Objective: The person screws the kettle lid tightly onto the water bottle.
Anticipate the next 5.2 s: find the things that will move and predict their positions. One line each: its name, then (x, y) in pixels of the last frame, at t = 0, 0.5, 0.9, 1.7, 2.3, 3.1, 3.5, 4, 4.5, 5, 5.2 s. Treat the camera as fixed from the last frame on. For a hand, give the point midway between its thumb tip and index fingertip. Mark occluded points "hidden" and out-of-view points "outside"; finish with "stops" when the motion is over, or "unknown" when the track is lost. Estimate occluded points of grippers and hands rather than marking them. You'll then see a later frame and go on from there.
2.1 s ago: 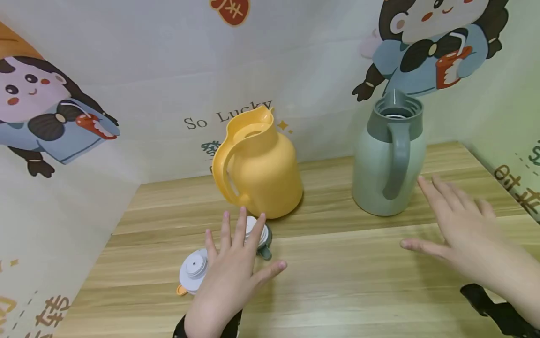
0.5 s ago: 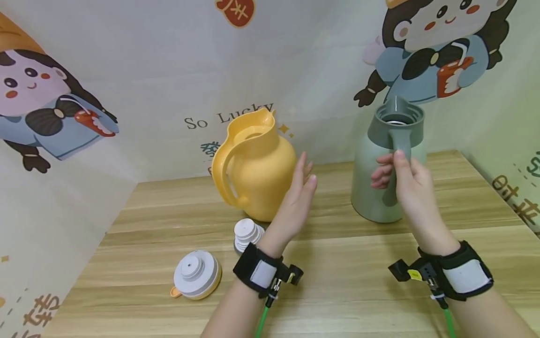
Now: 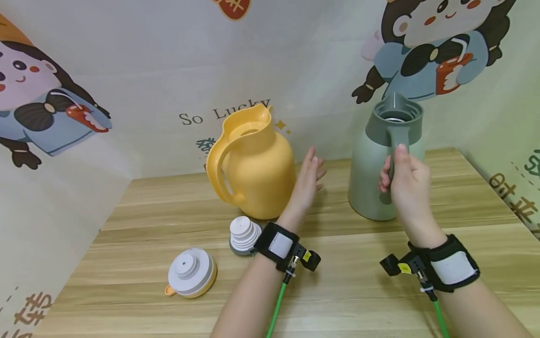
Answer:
green thermos jug: (385, 161) (384, 166) (375, 175) (369, 191) (358, 213) (352, 228) stops
left hand: (305, 152) (328, 168) (332, 167) (326, 184) (319, 203) (317, 219) (317, 220) (306, 227) (267, 222) (254, 229) (253, 230)
right hand: (376, 160) (378, 166) (378, 172) (378, 204) (359, 233) (350, 261) (349, 266) stops

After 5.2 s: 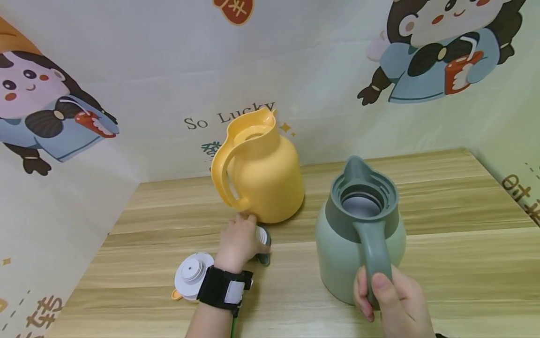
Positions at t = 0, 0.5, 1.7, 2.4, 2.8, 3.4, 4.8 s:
green lid with white stopper: (259, 238) (262, 241) (278, 236) (278, 225) (275, 213) (275, 199) (275, 179)
left hand: (258, 234) (256, 236) (272, 231) (278, 213) (275, 204) (270, 190) (271, 169)

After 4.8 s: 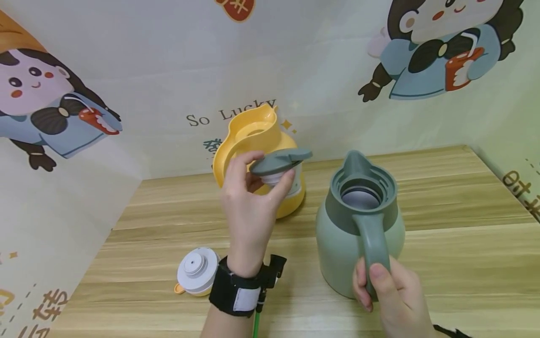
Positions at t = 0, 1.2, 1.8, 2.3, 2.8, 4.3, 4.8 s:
green lid with white stopper: (275, 167) (336, 152) (358, 161) (365, 167) (368, 173) (369, 181) (369, 181)
left hand: (272, 164) (325, 160) (343, 167) (350, 175) (353, 181) (353, 192) (366, 200)

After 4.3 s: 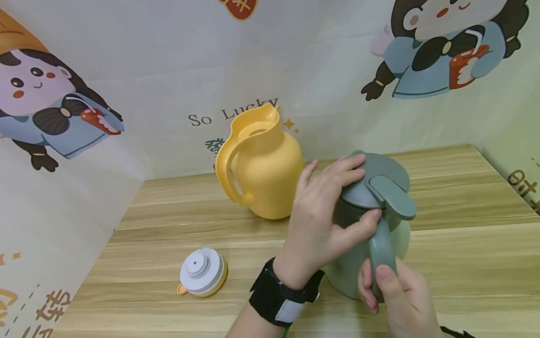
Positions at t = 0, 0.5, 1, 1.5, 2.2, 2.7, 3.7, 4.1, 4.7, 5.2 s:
left hand: (357, 191) (371, 200) (388, 199) (377, 197) (360, 195) (349, 192) (360, 191) (357, 192) (364, 195) (358, 194)

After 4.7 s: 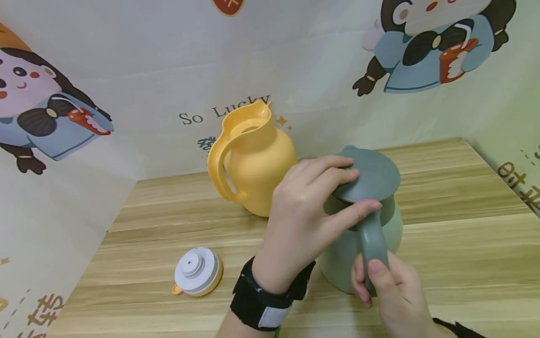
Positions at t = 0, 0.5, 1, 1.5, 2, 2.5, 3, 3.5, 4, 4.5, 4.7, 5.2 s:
left hand: (355, 191) (349, 190) (348, 186) (359, 174) (357, 179) (352, 181) (368, 178) (378, 176) (380, 176) (378, 178) (381, 181) (379, 183)

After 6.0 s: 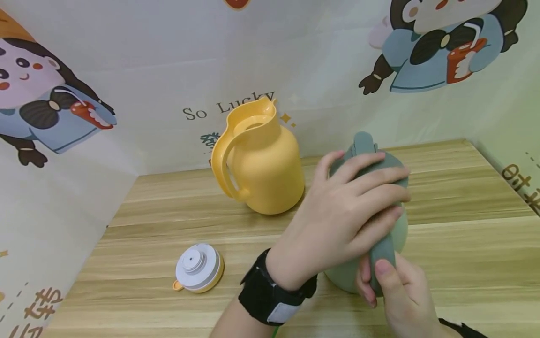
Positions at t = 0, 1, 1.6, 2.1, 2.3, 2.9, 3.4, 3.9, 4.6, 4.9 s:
left hand: (389, 201) (374, 173) (381, 166) (381, 172) (381, 173) (376, 178) (383, 183) (384, 181) (386, 184) (383, 188)

